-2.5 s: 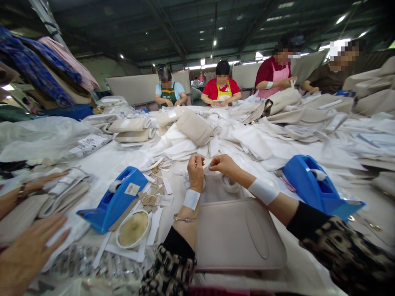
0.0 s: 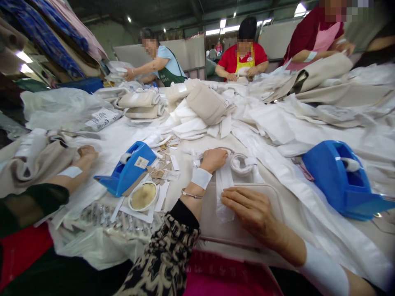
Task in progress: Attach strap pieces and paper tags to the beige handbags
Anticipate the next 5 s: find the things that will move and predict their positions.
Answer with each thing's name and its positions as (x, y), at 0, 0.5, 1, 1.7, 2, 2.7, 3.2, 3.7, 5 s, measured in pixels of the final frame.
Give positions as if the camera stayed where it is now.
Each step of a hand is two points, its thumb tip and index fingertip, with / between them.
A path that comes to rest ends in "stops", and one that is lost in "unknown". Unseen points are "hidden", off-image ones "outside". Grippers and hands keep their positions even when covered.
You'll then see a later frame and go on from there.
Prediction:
narrow white wrapping strip: (224, 191) (224, 196) (226, 207) (224, 232) (224, 240) (225, 252) outside (239, 237) (224, 190)
left hand: (227, 155)/(226, 159) (227, 156)/(226, 159) (236, 182)/(242, 185) (227, 233)/(235, 217) (227, 230)/(235, 216) (229, 235)/(235, 217) (227, 235)/(235, 217) (223, 233)/(233, 218) (223, 229)/(229, 203)
right hand: (235, 203)/(222, 204) (234, 228)/(222, 224) (234, 234)/(221, 227) (251, 270)/(227, 251) (239, 272)/(222, 264) (238, 265)/(222, 258) outside (241, 240)/(233, 241) (229, 175)/(224, 166)

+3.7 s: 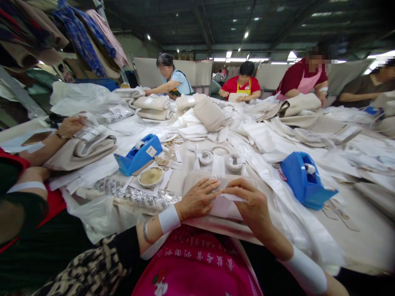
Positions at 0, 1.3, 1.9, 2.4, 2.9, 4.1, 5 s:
narrow white wrapping strip: (226, 201) (218, 177) (217, 180) (218, 174) (218, 176) (218, 189) (218, 181)
piece of clear tape: hidden hidden hidden hidden (333, 193) (213, 167) hidden
left hand: (214, 205)/(222, 195) (214, 204)/(221, 184) (213, 197)/(224, 183) (215, 197)/(225, 184) (214, 198)/(226, 184) (215, 204)/(222, 185) (211, 205)/(222, 187)
right hand: (227, 195)/(222, 196) (223, 164)/(220, 157) (325, 172)/(326, 172) (330, 172)/(333, 169) (328, 197)/(326, 203) (219, 167)/(220, 170) (237, 148)/(240, 144)

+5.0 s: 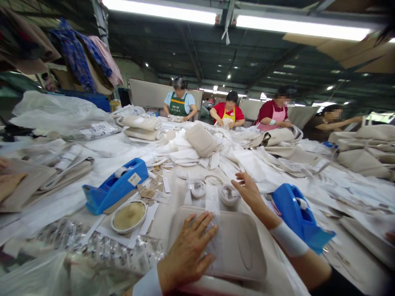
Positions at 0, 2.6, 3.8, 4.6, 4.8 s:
beige handbag: (219, 243) (212, 223) (210, 211) (233, 245) (240, 240)
narrow white wrapping strip: (214, 220) (210, 199) stops
white foam wrapping sheet: hidden hidden (228, 150) (267, 202) (288, 217)
left hand: (207, 260)/(220, 232) (250, 233)/(242, 225) (244, 222)/(239, 221) (248, 223)/(243, 223) (248, 219)/(249, 223)

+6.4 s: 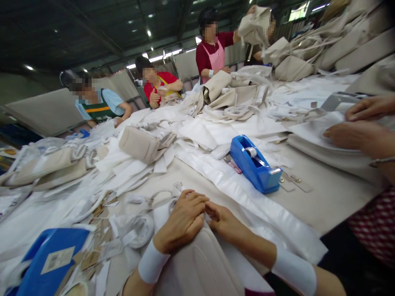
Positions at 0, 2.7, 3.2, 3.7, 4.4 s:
beige handbag: (194, 267) (171, 238) (179, 269) outside outside
left hand: (200, 219)/(207, 220) (208, 212)/(202, 216) (225, 214)/(216, 219) (193, 201)/(199, 185) (86, 286)/(93, 264)
right hand: (208, 228)/(193, 209) (291, 207)/(261, 170) unknown

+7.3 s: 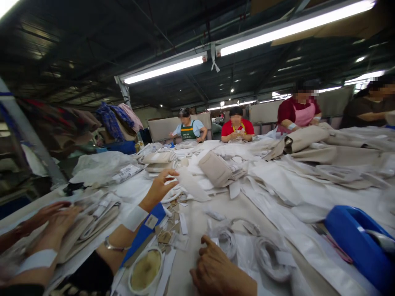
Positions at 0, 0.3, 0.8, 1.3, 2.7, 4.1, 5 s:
beige handbag: (241, 289) outside outside outside outside outside outside
white foam wrapping strip: (191, 185) (148, 238) outside outside outside outside outside
left hand: (178, 181)/(178, 177) (157, 193)/(151, 184) (185, 255)/(189, 242) (193, 285)/(199, 262) (212, 285)/(213, 259) outside outside
right hand: (194, 271)/(202, 277) (196, 271)/(203, 282) (194, 272)/(202, 285) (194, 272)/(199, 285) (196, 265)/(201, 281) (189, 279)/(204, 290) (187, 291)/(203, 295)

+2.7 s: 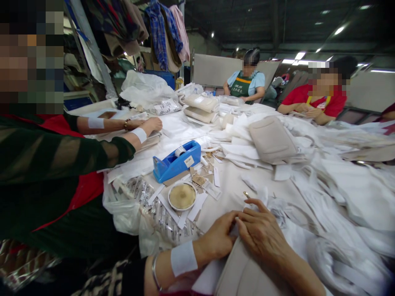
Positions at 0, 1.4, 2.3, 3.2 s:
beige handbag: (256, 275) (260, 283) (257, 285) (288, 292)
white foam wrapping strip: (211, 273) (223, 261) (225, 256) hidden
left hand: (244, 239)/(251, 222) (228, 260)/(234, 264) (228, 248)/(231, 263) (247, 246)/(239, 225)
right hand: (239, 220)/(238, 233) (233, 229)/(242, 242) (230, 237)/(240, 245) (235, 221)/(240, 228)

